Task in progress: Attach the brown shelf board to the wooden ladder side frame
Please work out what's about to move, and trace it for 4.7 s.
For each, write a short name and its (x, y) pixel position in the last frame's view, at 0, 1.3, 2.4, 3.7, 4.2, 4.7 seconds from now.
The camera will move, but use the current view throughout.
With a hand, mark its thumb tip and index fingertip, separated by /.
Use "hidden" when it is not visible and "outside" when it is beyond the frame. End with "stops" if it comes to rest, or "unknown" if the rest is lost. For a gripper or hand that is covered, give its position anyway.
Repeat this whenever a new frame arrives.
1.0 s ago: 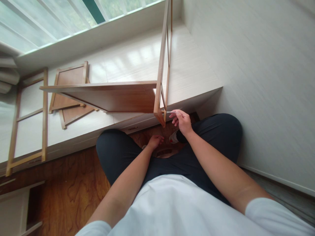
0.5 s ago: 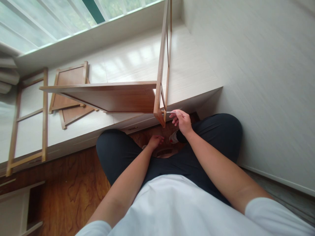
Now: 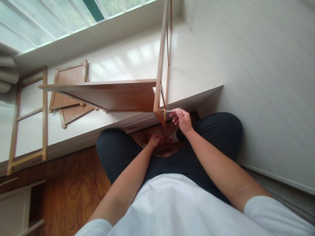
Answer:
left hand: (164, 135)/(163, 137) (165, 136)/(164, 138) (165, 136)/(164, 138) (149, 153)/(152, 151) (147, 146)/(151, 145) (149, 127)/(151, 129)

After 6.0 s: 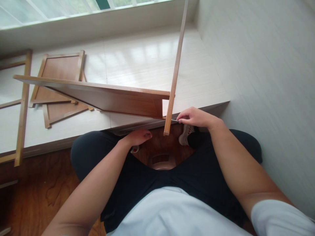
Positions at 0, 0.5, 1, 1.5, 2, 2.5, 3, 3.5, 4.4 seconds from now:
left hand: (153, 136)/(152, 136) (153, 137)/(152, 139) (153, 137)/(152, 139) (153, 134)/(154, 135) (153, 129)/(157, 132) (153, 130)/(156, 133) (153, 131)/(155, 133) (154, 131)/(155, 134) (157, 131)/(158, 134)
right hand: (179, 122)/(177, 123) (178, 121)/(177, 125) (176, 122)/(176, 125) (176, 122)/(177, 125) (176, 123)/(177, 126) (174, 124)/(180, 127) (175, 123)/(179, 127) (174, 123)/(178, 128) (173, 121)/(175, 128)

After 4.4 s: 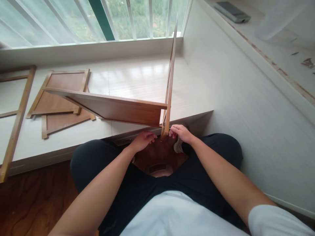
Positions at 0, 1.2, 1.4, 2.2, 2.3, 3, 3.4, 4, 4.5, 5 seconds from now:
small metal hex key: (170, 130) (179, 109) stops
wooden ladder side frame: (171, 82) (169, 84) (169, 85) stops
left hand: (156, 137)/(157, 140) (162, 129)/(162, 130) stops
right hand: (169, 127)/(172, 134) (188, 106)/(191, 122) (186, 105)/(189, 121) (185, 105)/(188, 120) (184, 104)/(188, 119) (185, 110)/(180, 122) (186, 106)/(183, 121) (185, 109)/(180, 120) (184, 105)/(186, 120) (185, 106)/(185, 119)

